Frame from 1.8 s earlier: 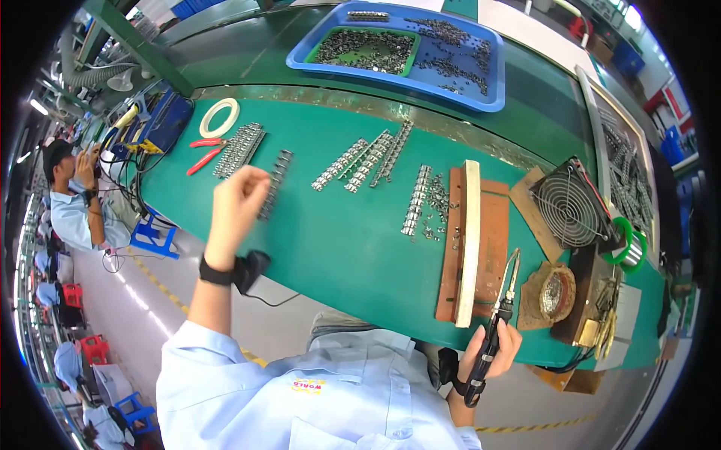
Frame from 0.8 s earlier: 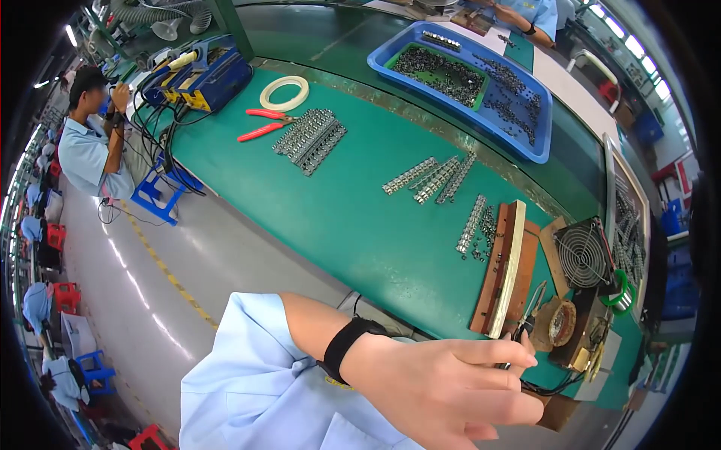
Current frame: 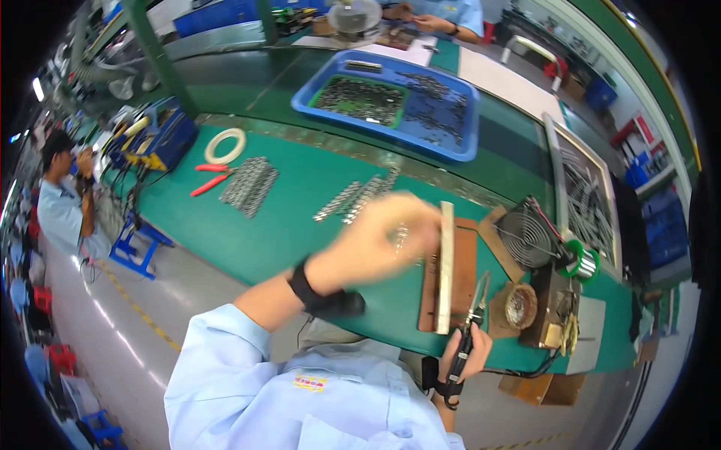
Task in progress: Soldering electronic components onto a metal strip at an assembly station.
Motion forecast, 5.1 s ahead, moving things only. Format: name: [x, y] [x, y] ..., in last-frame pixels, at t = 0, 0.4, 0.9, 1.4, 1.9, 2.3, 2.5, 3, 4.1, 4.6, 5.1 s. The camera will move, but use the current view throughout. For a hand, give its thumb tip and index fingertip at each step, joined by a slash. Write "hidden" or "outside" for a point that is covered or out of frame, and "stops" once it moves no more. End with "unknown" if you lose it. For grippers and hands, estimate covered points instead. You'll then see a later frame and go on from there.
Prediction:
black soldering iron: [467, 335] [482, 306] [482, 287] [496, 280] [505, 279] [503, 277] [502, 279] [493, 259] [499, 263] [496, 261] [491, 261]
metal strip of dark components: [337, 200] [337, 200] [337, 200] [343, 201] [345, 194] [336, 190] [343, 176] [429, 276] [436, 261] stops
left hand: [431, 236]/[441, 223] [394, 174]/[391, 171] [359, 169]/[353, 165] [373, 174]/[372, 172] [388, 175]/[383, 168] [383, 179]/[377, 172] [399, 170]/[396, 163] [467, 247]/[459, 234] [463, 239]/[459, 238] unknown
right hand: [462, 330]/[480, 323] [471, 312]/[487, 303] [469, 299]/[482, 288] [484, 294]/[498, 282] [495, 292]/[508, 282] [492, 291]/[505, 282] [491, 293]/[504, 283] [468, 280]/[486, 264] [484, 273]/[495, 265] [483, 270]/[494, 264] [479, 272]/[489, 264]

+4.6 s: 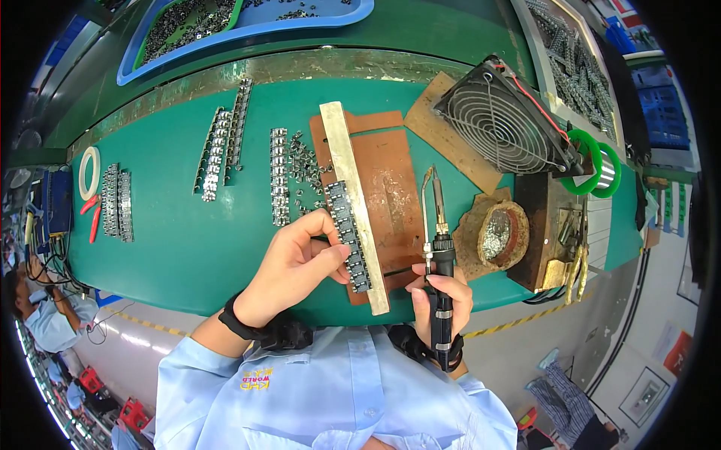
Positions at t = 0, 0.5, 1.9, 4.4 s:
black soldering iron: [442, 261] [427, 271] [386, 344] [342, 324]
right hand: [412, 287]/[433, 276] [399, 299]/[418, 286] [372, 383]/[403, 338] [337, 355]/[350, 328]

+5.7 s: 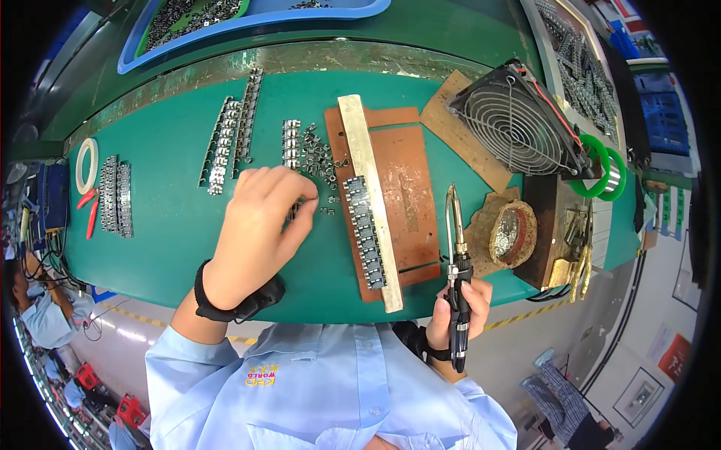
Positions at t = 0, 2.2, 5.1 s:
black soldering iron: [460, 273] [474, 250] [388, 237]
left hand: [308, 207]/[308, 203] [335, 166]/[334, 164] [309, 169]/[310, 167]
right hand: [437, 300]/[463, 283] [454, 291]/[483, 261] [387, 279]/[410, 242]

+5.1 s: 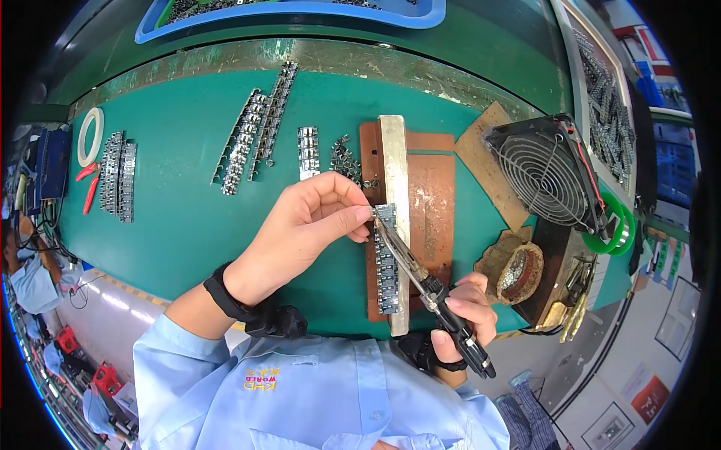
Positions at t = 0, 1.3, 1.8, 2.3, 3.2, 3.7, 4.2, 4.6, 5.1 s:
black soldering iron: [433, 292] [482, 334] [478, 315] [467, 300] [435, 292] [430, 294] [445, 296] [442, 300] [436, 299]
left hand: [366, 214]/[365, 210] [349, 262]/[357, 255] [379, 255]/[383, 240] [386, 230]/[381, 218] [370, 226]/[360, 205] [365, 228]/[357, 207] stops
right hand: [426, 333]/[452, 301] [476, 377]/[503, 343] [463, 354]/[497, 324] [453, 338]/[487, 310] [424, 330]/[455, 302] [421, 332]/[451, 304] [431, 335]/[461, 304] [431, 337]/[460, 308] [428, 336]/[456, 308]

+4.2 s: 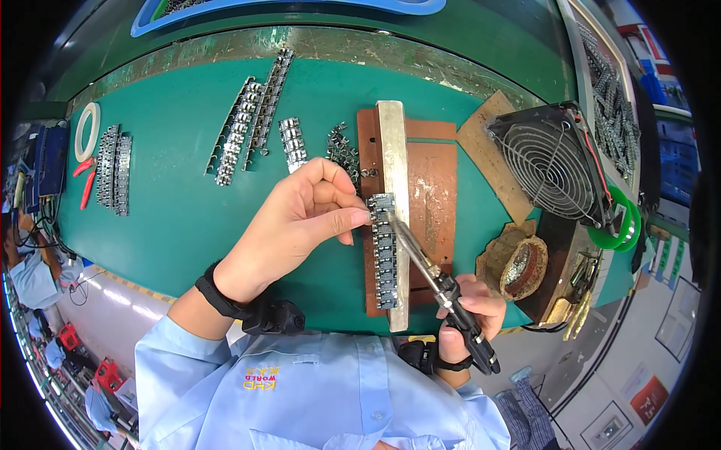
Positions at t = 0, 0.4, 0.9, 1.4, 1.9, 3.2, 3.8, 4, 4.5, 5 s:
black soldering iron: [446, 290] [443, 295] [436, 294] [439, 292] [477, 294] [491, 312] [488, 299] [488, 299] [455, 309] [453, 310]
left hand: [362, 217]/[353, 194] [362, 217]/[353, 194] [360, 217]/[350, 196] [365, 214]/[352, 196] [369, 222]/[359, 207] [386, 255]/[393, 246] [398, 244]/[391, 229] [397, 243]/[390, 230] [382, 234]/[375, 227] unknown
right hand: [430, 333]/[464, 300] [431, 335]/[462, 303] [427, 334]/[458, 304] [428, 336]/[461, 303] [481, 341]/[494, 300] [490, 354]/[505, 315] [488, 342]/[502, 305] [488, 342]/[502, 306] [445, 346]/[476, 319] [439, 349]/[471, 321]

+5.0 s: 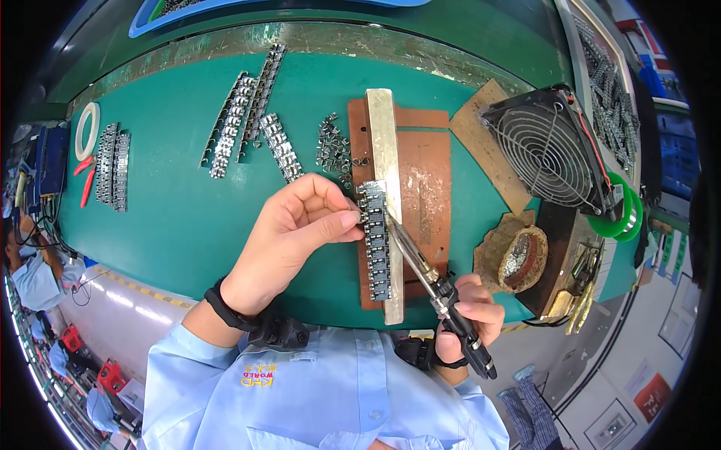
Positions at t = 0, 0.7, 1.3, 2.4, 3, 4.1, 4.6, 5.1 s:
black soldering iron: [443, 295] [428, 294] [418, 298] [377, 307] [392, 306] [459, 297] [469, 293] [470, 279]
metal strip of dark components: [375, 240] [376, 242] [376, 245] [364, 256] [365, 249] [377, 241] stops
right hand: [429, 336]/[462, 306] [418, 348]/[448, 309] [412, 350]/[443, 312] [369, 355]/[399, 321] [385, 354]/[421, 318] [450, 348]/[477, 309] [464, 344]/[488, 305] [466, 332]/[488, 293]

